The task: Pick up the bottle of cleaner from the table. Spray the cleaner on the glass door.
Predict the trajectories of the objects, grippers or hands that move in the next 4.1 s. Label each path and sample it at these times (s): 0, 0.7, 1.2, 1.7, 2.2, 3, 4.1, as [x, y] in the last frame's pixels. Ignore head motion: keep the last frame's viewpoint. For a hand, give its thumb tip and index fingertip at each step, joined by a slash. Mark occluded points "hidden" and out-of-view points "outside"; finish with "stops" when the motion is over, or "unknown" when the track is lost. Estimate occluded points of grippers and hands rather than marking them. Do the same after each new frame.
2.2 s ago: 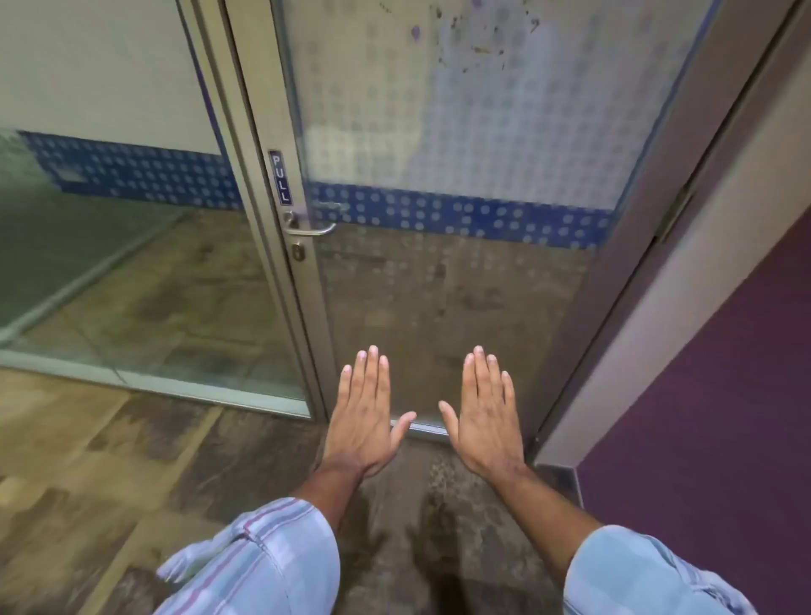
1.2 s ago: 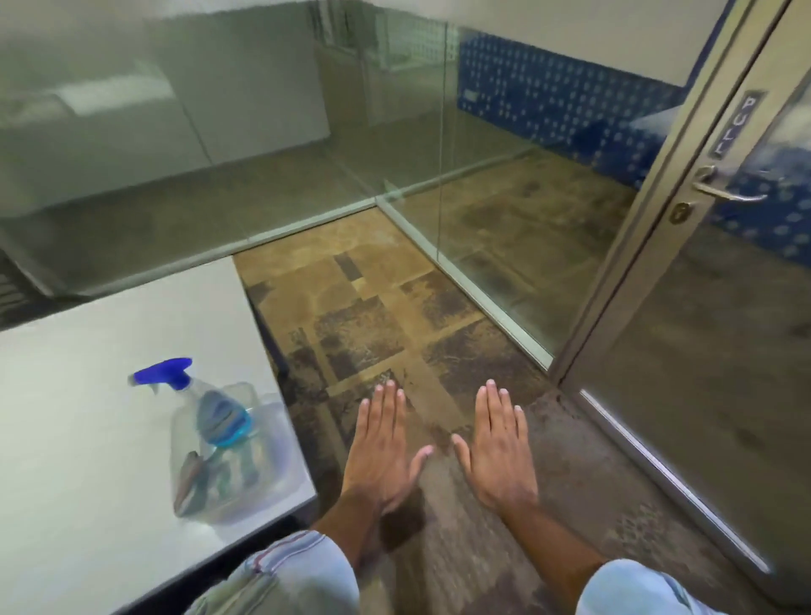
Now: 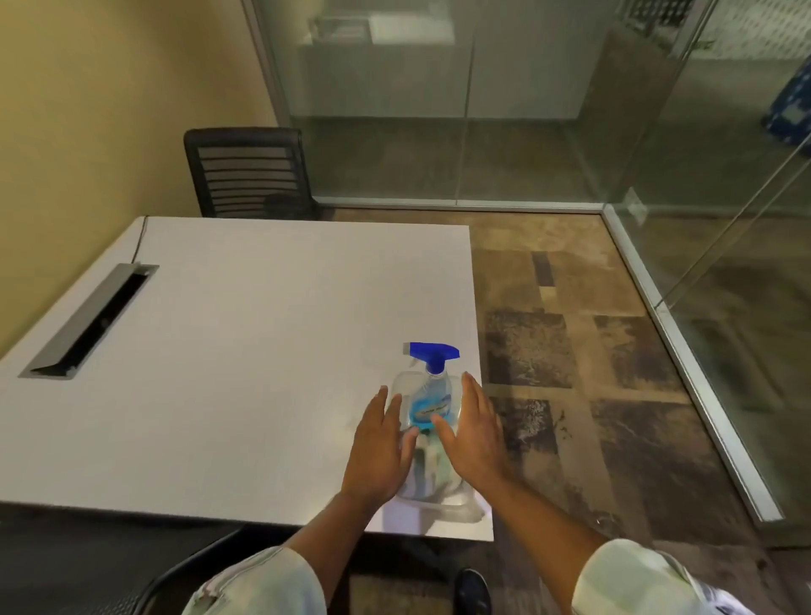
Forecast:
spray bottle of blue cleaner: [432, 393] [431, 380] [491, 416] [752, 564] outside hidden hidden
left hand: [414, 423]/[398, 389] [427, 415]/[414, 375] [474, 446]/[476, 418] [732, 608]/[767, 581] outside unknown
right hand: [432, 413]/[463, 374] [431, 374]/[444, 364] [493, 417]/[510, 407] outside outside unknown

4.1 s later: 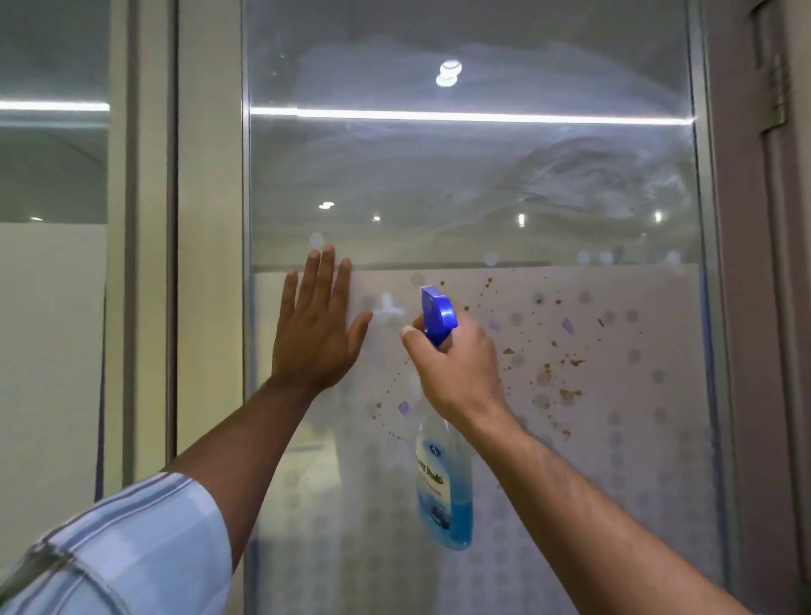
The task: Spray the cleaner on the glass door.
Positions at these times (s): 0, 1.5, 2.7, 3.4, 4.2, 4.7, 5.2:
spray bottle of blue cleaner: [442, 441] [807, 589] [474, 543] [626, 482] [612, 525] [574, 610] outside
left hand: [365, 311]/[336, 258] [362, 314]/[336, 260] [363, 311]/[336, 261] [364, 309]/[336, 258] [363, 310]/[337, 261] [345, 344]/[311, 283] [376, 568]/[350, 477]
right hand: [409, 328]/[417, 342] [771, 469]/[769, 446] [433, 427]/[439, 431] [601, 371]/[596, 363] [573, 396]/[577, 389] [540, 454]/[544, 444] [473, 546]/[472, 524]

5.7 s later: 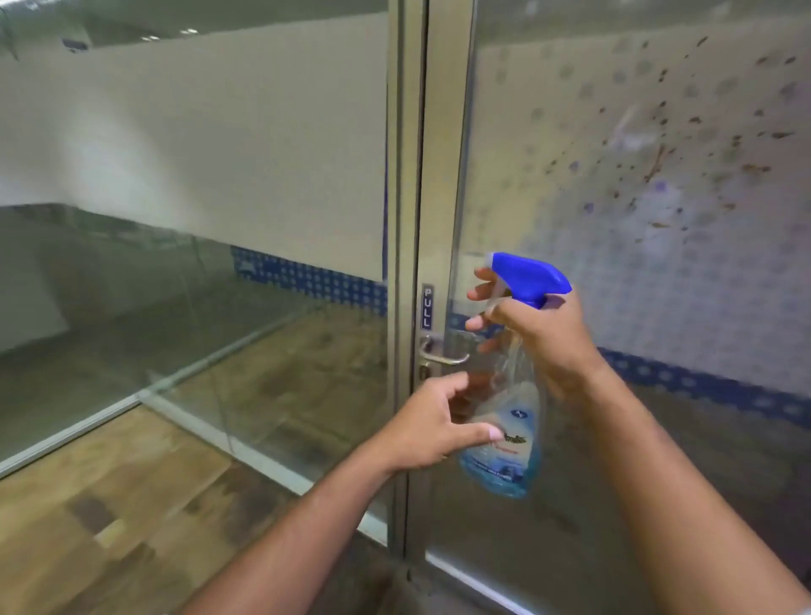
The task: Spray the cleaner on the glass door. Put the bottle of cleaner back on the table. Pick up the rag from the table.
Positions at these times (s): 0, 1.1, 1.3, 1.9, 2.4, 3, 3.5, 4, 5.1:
spray bottle of blue cleaner: [512, 393] outside outside outside hidden hidden hidden hidden hidden
left hand: [495, 435]/[496, 388] outside unknown
right hand: [492, 315]/[480, 280] outside unknown

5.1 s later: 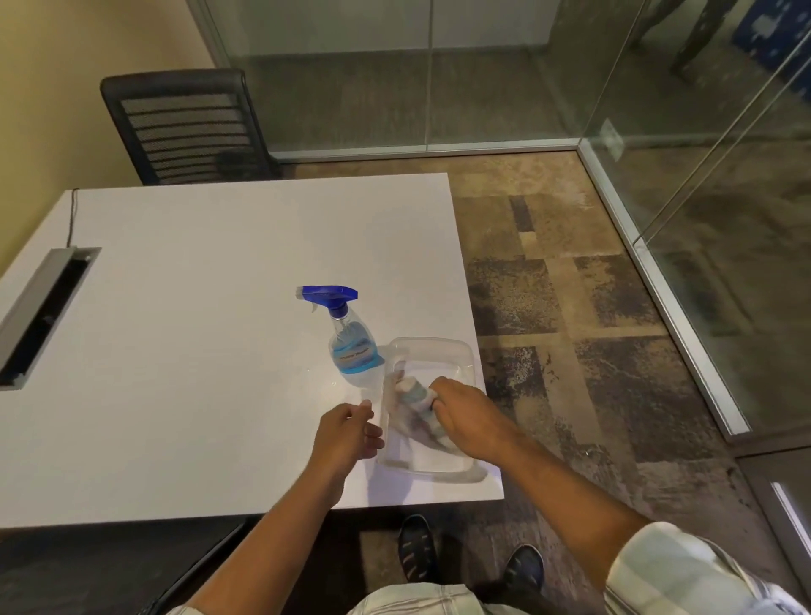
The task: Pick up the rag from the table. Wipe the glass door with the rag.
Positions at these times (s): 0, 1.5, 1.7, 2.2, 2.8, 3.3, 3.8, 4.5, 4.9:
green and white striped rag: [424, 412] [712, 380] outside outside outside hidden hidden hidden hidden
left hand: [367, 401]/[376, 417] [674, 380]/[666, 367] outside outside outside unknown
right hand: [439, 401]/[436, 405] outside outside outside outside unknown

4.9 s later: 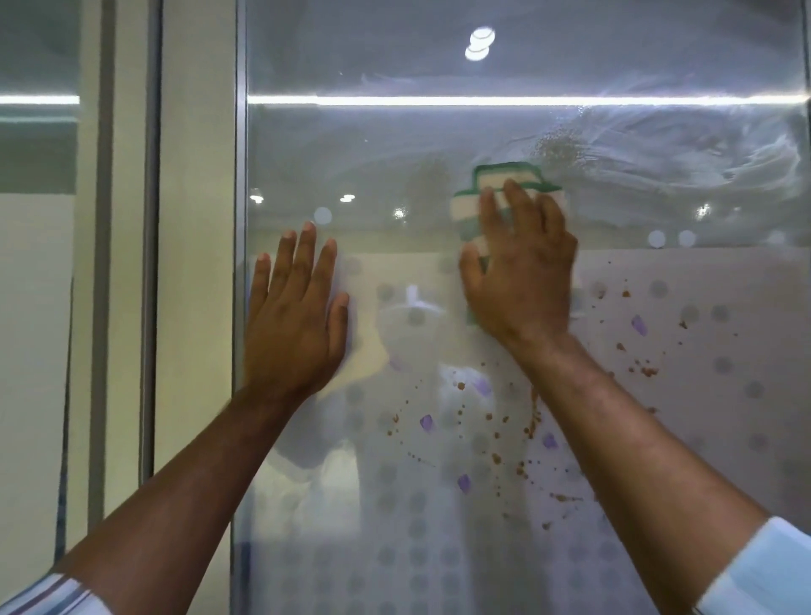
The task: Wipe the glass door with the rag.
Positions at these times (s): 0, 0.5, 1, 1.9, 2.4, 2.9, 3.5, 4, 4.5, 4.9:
green and white striped rag: [501, 216] [527, 227] [510, 247] [665, 257] [499, 258] [414, 396] [419, 473] [434, 422] [573, 296] [515, 304]
left hand: [335, 291]/[317, 238] [334, 293]/[317, 240] [335, 292]/[318, 239] [337, 293]/[319, 239] [335, 292]/[317, 239] [332, 290]/[317, 237] [334, 288]/[319, 237] [334, 288]/[319, 237] [391, 330]/[371, 278] [396, 335]/[374, 279]
right hand: [469, 244]/[493, 193] [533, 253]/[541, 205] [488, 279]/[501, 229] [630, 272]/[656, 228] [493, 282]/[514, 229] [432, 409]/[401, 377] [419, 492]/[397, 464] [425, 451]/[408, 421] [589, 306]/[592, 271] [508, 328]/[501, 291]

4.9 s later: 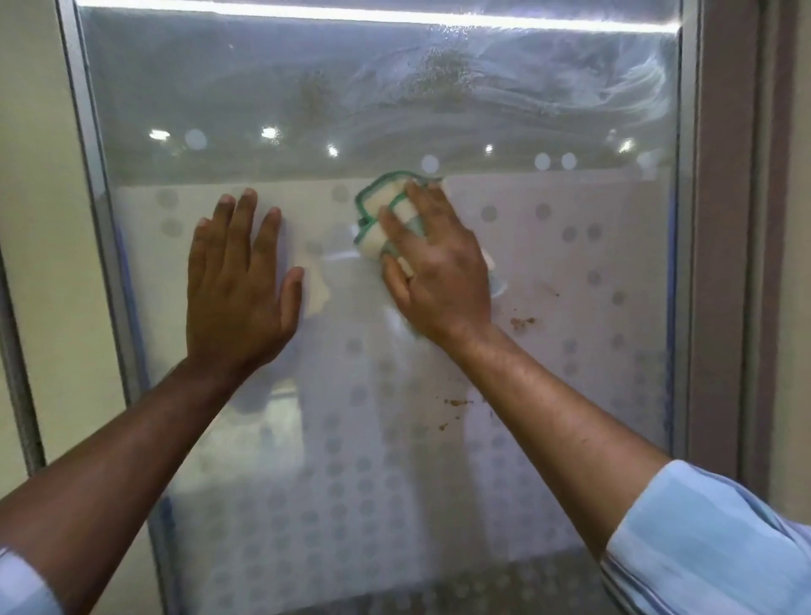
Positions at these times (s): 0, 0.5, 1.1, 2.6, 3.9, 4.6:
green and white striped rag: [403, 228] [588, 189] [495, 224] [500, 315] [385, 401] [421, 429]
right hand: [398, 253]/[390, 216] [577, 197]/[586, 161] [504, 245]/[497, 205] [478, 339]/[495, 296] [370, 441]/[374, 390] [454, 450]/[425, 423]

